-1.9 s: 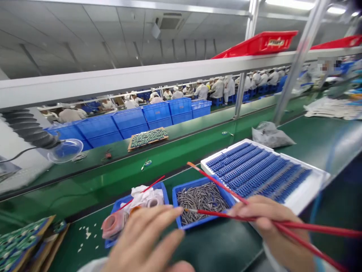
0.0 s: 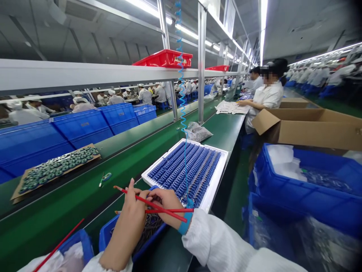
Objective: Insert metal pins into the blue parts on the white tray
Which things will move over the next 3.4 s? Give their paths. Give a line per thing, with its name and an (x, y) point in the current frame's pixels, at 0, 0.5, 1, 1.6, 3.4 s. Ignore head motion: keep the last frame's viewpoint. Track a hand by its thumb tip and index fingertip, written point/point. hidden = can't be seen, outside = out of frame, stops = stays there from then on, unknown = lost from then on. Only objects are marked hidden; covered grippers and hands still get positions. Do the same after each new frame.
pair of red brushes: (154, 208) (148, 220) (151, 230) (159, 230) (155, 218)
left hand: (139, 201)/(148, 193) (138, 207)/(146, 199) (141, 207)/(148, 198) (146, 207)/(150, 203) (155, 199)/(158, 201)
right hand: (152, 201)/(144, 202) (149, 202)/(145, 200) (153, 206)/(148, 200) (153, 202)/(152, 200) (136, 217)/(151, 205)

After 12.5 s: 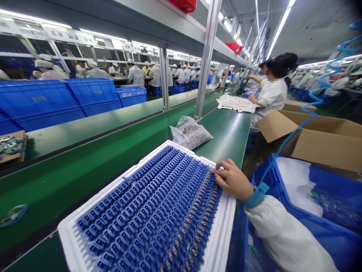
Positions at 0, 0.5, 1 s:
right hand: (216, 173)/(210, 176) (196, 202)/(187, 186) unknown

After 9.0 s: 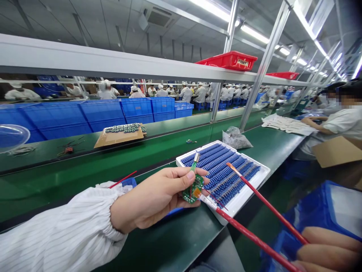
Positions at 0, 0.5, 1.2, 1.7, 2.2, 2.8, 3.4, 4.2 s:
pair of red brushes: hidden hidden (155, 193) (131, 185) (130, 184) (133, 184) (133, 185) (140, 166)
green circuit board with wires: (193, 188) (189, 189) (42, 239) (46, 251) (57, 236) (55, 234) (56, 235) (59, 235)
left hand: (196, 173)/(209, 176) (191, 174)/(203, 177) (30, 225)/(39, 206) (33, 244)/(49, 223) (49, 226)/(61, 214) (49, 227)/(57, 217) (45, 230)/(55, 217) (47, 231)/(57, 218)

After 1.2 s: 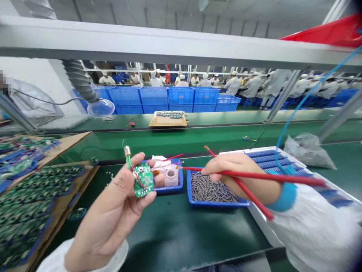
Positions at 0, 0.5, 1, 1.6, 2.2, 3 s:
pair of red brushes: (246, 180) (186, 163) (183, 161) (204, 163) (204, 164) (210, 148)
green circuit board with wires: (143, 180) (139, 189) (142, 181) stops
left hand: (137, 167)/(140, 157) (135, 180)/(138, 170) (140, 173)/(142, 167) (139, 173)/(139, 168) (137, 174)/(138, 168) (137, 175)/(139, 169)
right hand: (214, 175)/(209, 179) (178, 168)/(174, 171) (173, 167)/(173, 170) (183, 161)/(186, 170) (185, 163)/(188, 170) (189, 146)/(194, 157)

